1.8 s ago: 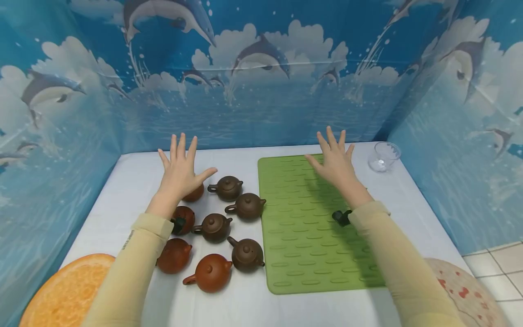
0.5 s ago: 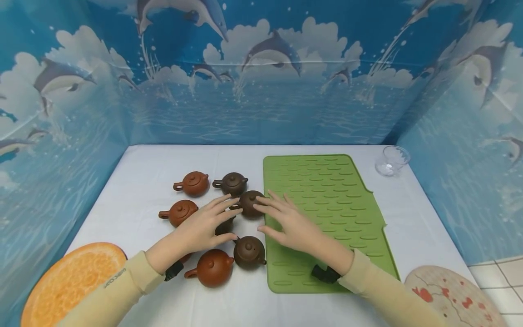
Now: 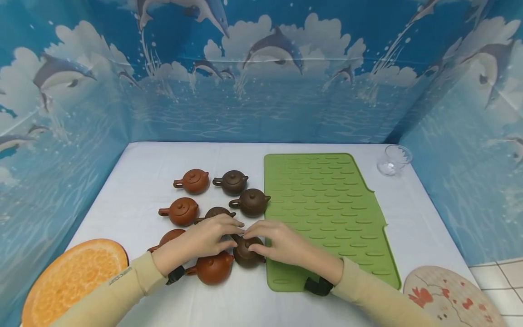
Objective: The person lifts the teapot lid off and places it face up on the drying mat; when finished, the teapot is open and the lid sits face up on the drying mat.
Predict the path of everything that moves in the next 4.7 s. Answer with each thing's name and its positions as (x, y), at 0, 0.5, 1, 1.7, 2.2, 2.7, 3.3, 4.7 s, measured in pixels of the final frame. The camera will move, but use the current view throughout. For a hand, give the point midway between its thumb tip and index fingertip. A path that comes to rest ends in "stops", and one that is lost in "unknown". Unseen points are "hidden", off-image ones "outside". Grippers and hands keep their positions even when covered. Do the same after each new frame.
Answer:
dark brown teapot lid: (247, 248) (247, 248) (248, 247) (276, 229) (296, 233) (295, 241) (292, 243) (288, 240)
left hand: (249, 238) (248, 241) (248, 241) (247, 242) (247, 244) (247, 244) (247, 243) (245, 222)
right hand: (254, 243) (253, 247) (255, 248) (286, 226) (304, 226) (300, 234) (298, 236) (297, 209)

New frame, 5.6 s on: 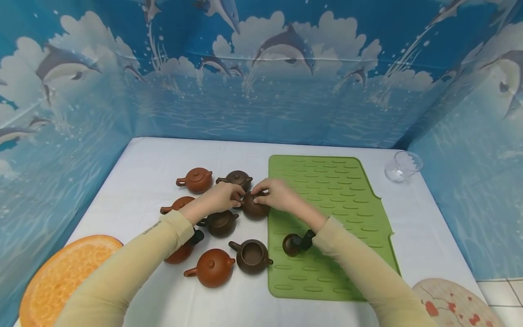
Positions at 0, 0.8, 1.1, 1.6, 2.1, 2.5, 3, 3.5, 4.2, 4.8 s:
dark brown teapot lid: (256, 200) (261, 195) (284, 197) (298, 203) (297, 213) stops
left hand: (250, 200) (251, 199) (251, 199) (251, 199) (251, 199) (251, 199) (251, 199) (245, 183) (233, 176) (235, 177)
right hand: (260, 197) (270, 191) (296, 193) (308, 197) (305, 204) (304, 205) (306, 203) (299, 182) (245, 173) (244, 178)

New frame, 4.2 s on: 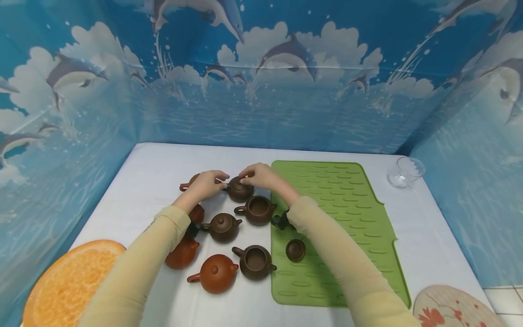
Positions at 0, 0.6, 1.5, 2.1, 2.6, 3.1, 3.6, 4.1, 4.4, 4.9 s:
small dark brown teapot lid: (239, 183) (241, 184) (291, 178) (298, 190) (295, 196) stops
left hand: (236, 181) (237, 182) (238, 183) (238, 182) (238, 182) (237, 182) (236, 174) (224, 206) (218, 218) (219, 223)
right hand: (248, 178) (247, 183) (302, 175) (308, 185) (303, 189) (302, 189) (302, 179) (256, 191) (233, 210) (226, 222)

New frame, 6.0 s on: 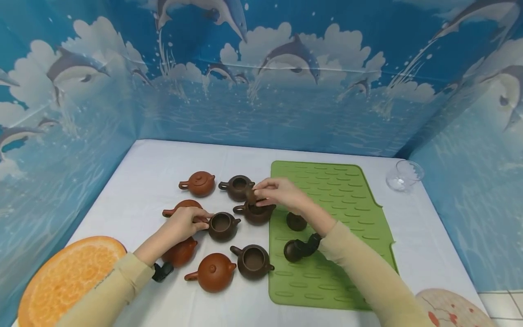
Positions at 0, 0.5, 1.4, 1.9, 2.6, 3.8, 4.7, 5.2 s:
dark brown teapot lid: (253, 196) (307, 185) (317, 197) stops
red clay teapot lid: (214, 270) (214, 270) (214, 270) (214, 270) (214, 270) (214, 271) (299, 218) (332, 218)
left hand: (218, 222) (219, 222) (218, 222) (219, 221) (218, 257) (211, 275) stops
right hand: (262, 193) (315, 182) (327, 191) (328, 191) (290, 210) (222, 270) (309, 217) (342, 211)

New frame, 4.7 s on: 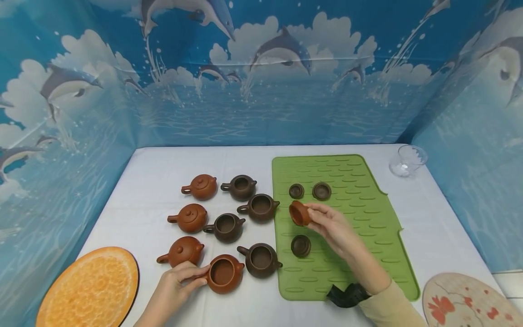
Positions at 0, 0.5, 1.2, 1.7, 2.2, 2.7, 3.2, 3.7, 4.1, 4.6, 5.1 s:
red clay teapot lid: (299, 213) (333, 211) (325, 215) stops
red clay teapot lid: (184, 250) (184, 250) (184, 250) (184, 250) (184, 250) (184, 250) (184, 250) (182, 250) (181, 248) (179, 244) (269, 217)
left hand: (216, 276) (216, 275) (217, 276) (217, 275) (207, 269) (181, 250) stops
right hand: (310, 211) (344, 202) (338, 210) (338, 209) (339, 202) (279, 200) (188, 245) (184, 256) (189, 254) (189, 242) (280, 216)

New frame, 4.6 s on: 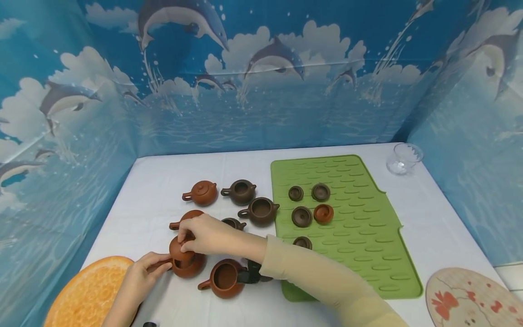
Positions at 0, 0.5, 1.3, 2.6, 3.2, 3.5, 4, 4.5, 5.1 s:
red clay teapot lid: (181, 249) (268, 218) (332, 232) (334, 245) (333, 243) (333, 243) (333, 243) (333, 243) hidden
red clay teapot lid: (192, 215) (192, 215) (192, 215) (192, 215) (192, 215) (192, 215) (192, 219) (192, 218) (219, 194)
left hand: (181, 260) (182, 259) (181, 259) (181, 258) (174, 218) (183, 217) (190, 220) stops
right hand: (191, 247) (279, 217) (339, 224) (341, 231) (274, 195) (215, 199) (195, 218) (199, 220) (226, 192)

